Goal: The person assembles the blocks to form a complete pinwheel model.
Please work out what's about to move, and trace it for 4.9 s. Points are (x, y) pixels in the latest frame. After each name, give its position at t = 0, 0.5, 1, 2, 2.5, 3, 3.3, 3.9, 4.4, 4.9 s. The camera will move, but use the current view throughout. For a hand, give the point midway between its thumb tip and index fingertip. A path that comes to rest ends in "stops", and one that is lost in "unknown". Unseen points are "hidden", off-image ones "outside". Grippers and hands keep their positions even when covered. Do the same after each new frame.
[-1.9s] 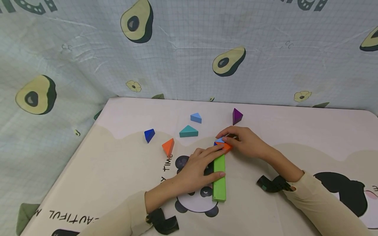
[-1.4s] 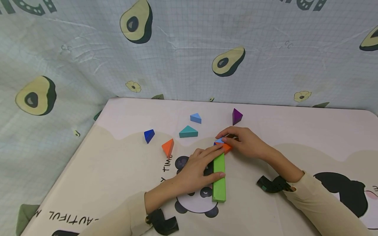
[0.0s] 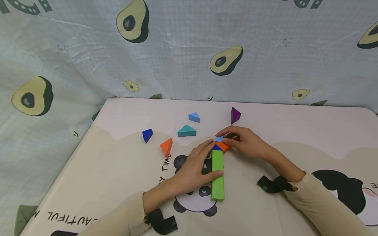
purple triangular block: (235, 115) (235, 115) (235, 115) (235, 115) (233, 117) (234, 117) (232, 118) (225, 121) (218, 129) (216, 132)
right hand: (218, 139) (217, 139) (218, 136) (230, 110) (229, 112) (230, 114) (230, 115) (223, 118) (214, 126) (212, 130)

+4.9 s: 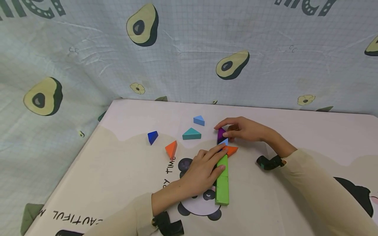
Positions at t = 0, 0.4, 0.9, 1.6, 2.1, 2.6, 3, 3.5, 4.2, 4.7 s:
left hand: (224, 159) (224, 159) (224, 159) (225, 159) (224, 159) (221, 154) (218, 151) stops

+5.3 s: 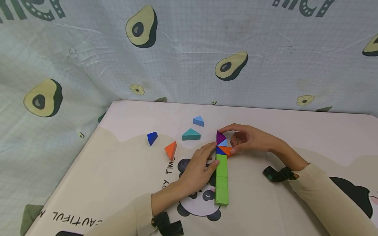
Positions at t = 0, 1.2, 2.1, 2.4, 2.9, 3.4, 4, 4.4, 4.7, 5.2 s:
left hand: (216, 152) (216, 151) (215, 151) (215, 151) (214, 151) (203, 139) (197, 118) (196, 119) stops
right hand: (223, 142) (224, 138) (224, 140) (224, 141) (219, 143) (218, 148) stops

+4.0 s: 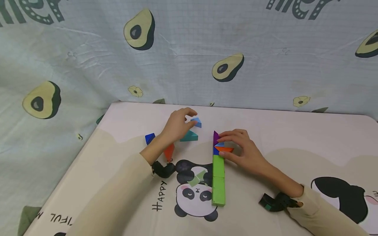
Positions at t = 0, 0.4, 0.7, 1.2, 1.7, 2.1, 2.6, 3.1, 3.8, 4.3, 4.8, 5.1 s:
light blue triangular block: (197, 123) (197, 123) (197, 122) (197, 122) (199, 120) (203, 128) (208, 138) (209, 141) stops
left hand: (194, 118) (194, 120) (193, 120) (195, 122) (197, 120) (202, 128) (208, 138) (208, 139) (209, 141) (209, 141) stops

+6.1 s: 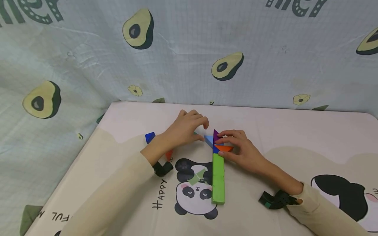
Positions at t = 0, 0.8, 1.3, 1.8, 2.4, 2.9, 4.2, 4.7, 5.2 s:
teal triangular block: hidden (190, 134) (191, 133) (199, 140) (202, 143) stops
left hand: (202, 135) (187, 135) (187, 133) (195, 140) (199, 142) (201, 141) stops

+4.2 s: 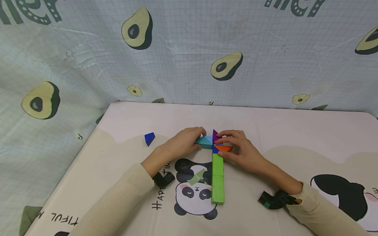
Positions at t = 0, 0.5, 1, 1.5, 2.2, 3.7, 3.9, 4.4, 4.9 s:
left hand: (202, 141) (202, 141) (202, 141) (202, 139) (166, 132) (146, 139) stops

